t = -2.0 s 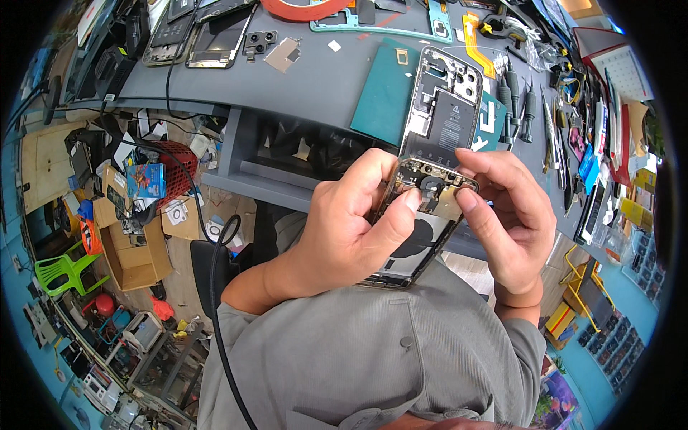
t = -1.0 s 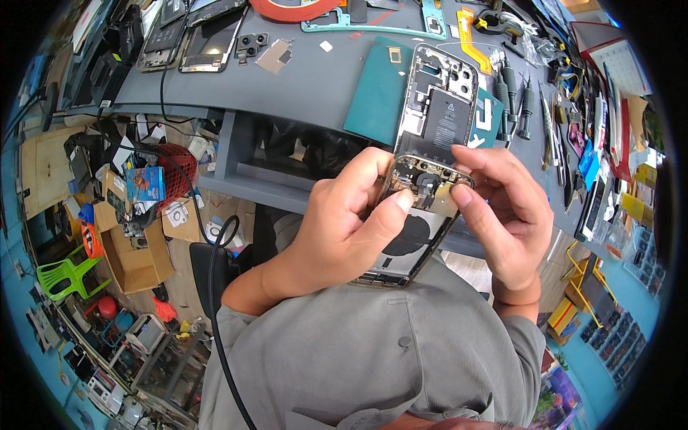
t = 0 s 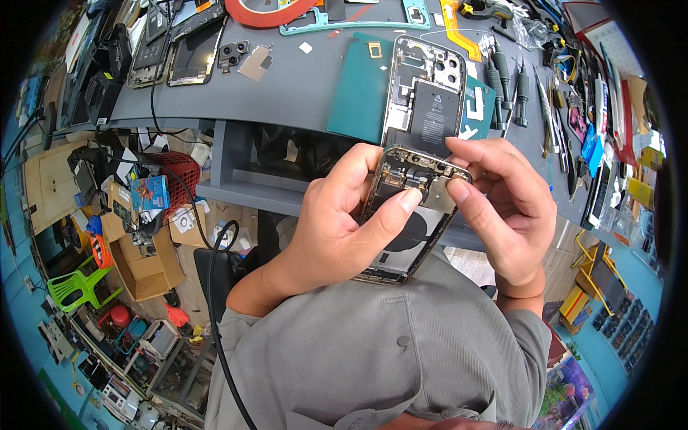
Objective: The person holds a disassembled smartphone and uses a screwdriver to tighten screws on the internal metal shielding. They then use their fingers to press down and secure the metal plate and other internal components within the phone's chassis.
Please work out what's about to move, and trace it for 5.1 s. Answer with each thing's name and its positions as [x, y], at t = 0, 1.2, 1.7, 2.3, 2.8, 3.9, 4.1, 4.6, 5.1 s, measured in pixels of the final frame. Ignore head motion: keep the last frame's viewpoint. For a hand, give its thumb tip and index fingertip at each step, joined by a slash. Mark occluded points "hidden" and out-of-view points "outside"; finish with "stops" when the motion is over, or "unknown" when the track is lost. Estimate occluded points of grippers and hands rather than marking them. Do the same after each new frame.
open phone chassis with round black charging coil: [411, 218] [415, 224] [415, 224] [415, 226] [413, 225] [389, 207] [394, 206] [395, 194] [357, 177]
left hand: [411, 196]/[408, 168] [410, 203]/[408, 180] [413, 203]/[408, 184] [416, 208]/[410, 185] [409, 199]/[410, 183] [370, 163]/[379, 155] [368, 163]/[384, 154] [375, 174]/[389, 168] [335, 161]/[351, 143]
right hand: [456, 189]/[455, 141] [434, 203]/[432, 150] [434, 204]/[433, 149] [434, 208]/[431, 151] [438, 206]/[435, 148] [441, 193]/[439, 136] [446, 185]/[441, 134] [452, 170]/[445, 123] [482, 102]/[485, 97]

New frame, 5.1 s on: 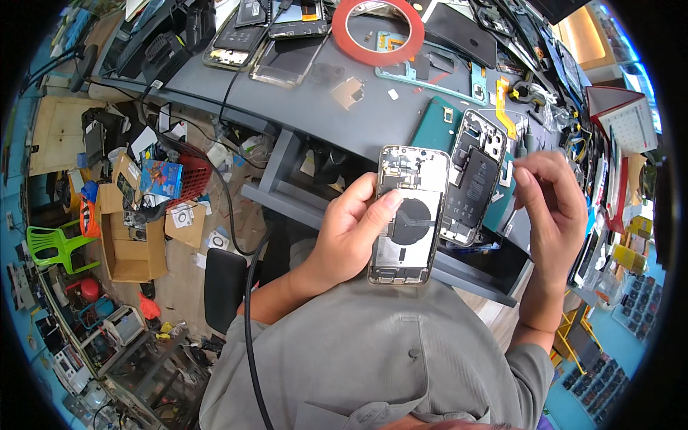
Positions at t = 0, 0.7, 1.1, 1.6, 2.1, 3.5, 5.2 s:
open phone chassis with round black charging coil: [409, 215] [410, 206] [410, 207] [397, 214] [422, 252] [405, 209] [458, 241]
left hand: [395, 198]/[408, 185] [404, 198]/[412, 187] [402, 197]/[415, 179] [383, 203]/[398, 179] [410, 242]/[422, 207] [393, 193]/[404, 172] [463, 228]/[460, 224]
right hand: [517, 174]/[519, 171] [386, 86]/[388, 79] [391, 83]/[393, 74] [531, 184]/[534, 172] [515, 187]/[520, 177] [528, 179]/[534, 171] [486, 191]/[487, 177]

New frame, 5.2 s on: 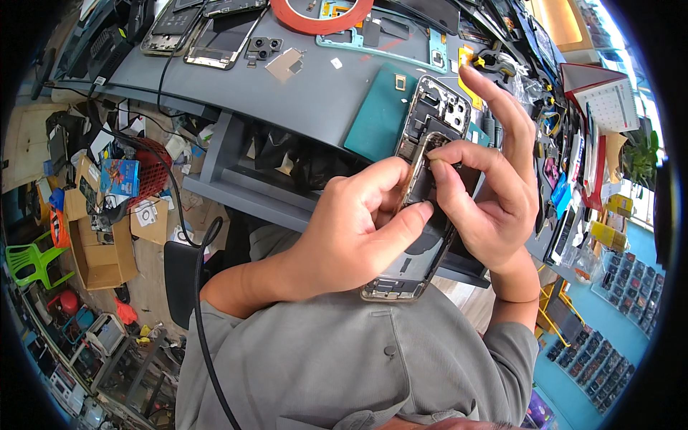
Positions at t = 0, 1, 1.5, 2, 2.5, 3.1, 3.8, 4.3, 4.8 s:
open phone chassis with round black charging coil: [418, 223] [414, 226] [415, 211] [416, 209] [415, 208] [412, 204] [411, 202] [339, 163] [338, 166]
small thin metal bracket: hidden hidden [431, 174] [429, 171] [429, 170] [431, 172] [429, 166] [335, 121] [336, 125]
left hand: [423, 209]/[419, 203] [419, 209]/[419, 195] [412, 195]/[417, 186] [416, 204]/[422, 181] [415, 204]/[421, 182] [415, 193]/[420, 180] [404, 192]/[415, 166] [319, 146]/[332, 118] [321, 151]/[331, 122]
right hand: [449, 166]/[449, 150] [444, 172]/[433, 165] [468, 178]/[469, 177] [467, 177]/[468, 174] [464, 177]/[464, 174] [463, 175]/[455, 164] [493, 171]/[481, 149] [528, 166]/[530, 154] [529, 164]/[538, 158]

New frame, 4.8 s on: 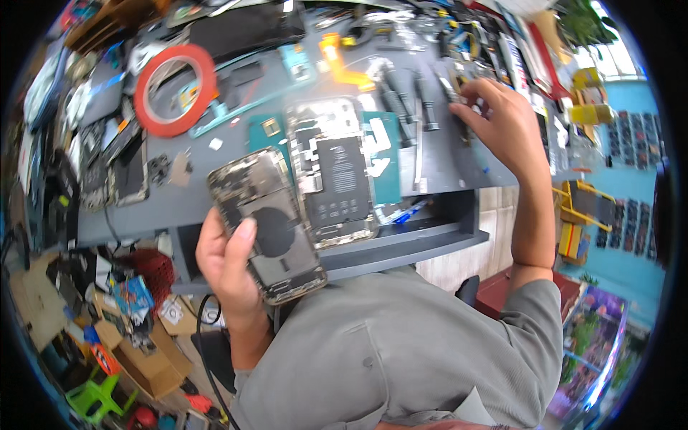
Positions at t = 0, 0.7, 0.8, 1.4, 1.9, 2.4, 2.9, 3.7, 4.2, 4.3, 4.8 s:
silver precision screwdriver: [454, 101] [410, 86] [340, 153] [295, 189] [291, 192] [270, 202] [267, 206] stops
small thin metal bracket: [247, 193] [271, 197] stops
left hand: [245, 224]/[245, 192] [260, 227]/[263, 196] [261, 225]/[265, 194] [263, 224]/[265, 192] [264, 224]/[266, 195] [264, 221]/[266, 192] [263, 216]/[267, 189] [264, 223]/[268, 187] unknown
right hand: [464, 106]/[472, 95] [447, 108]/[449, 68] [392, 168]/[384, 126] [345, 184]/[317, 170] [338, 186]/[313, 175] [313, 193]/[278, 184] [313, 198]/[272, 184] [318, 217]/[271, 208] stops

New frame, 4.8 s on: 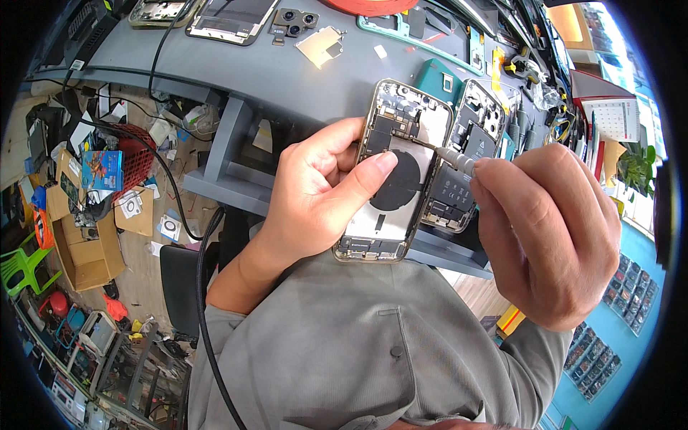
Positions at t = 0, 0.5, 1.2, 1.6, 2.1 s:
right hand: [487, 194]/[493, 166] [493, 187]/[494, 158] [473, 168]/[490, 145] [480, 175]/[477, 150] [468, 180]/[473, 139]

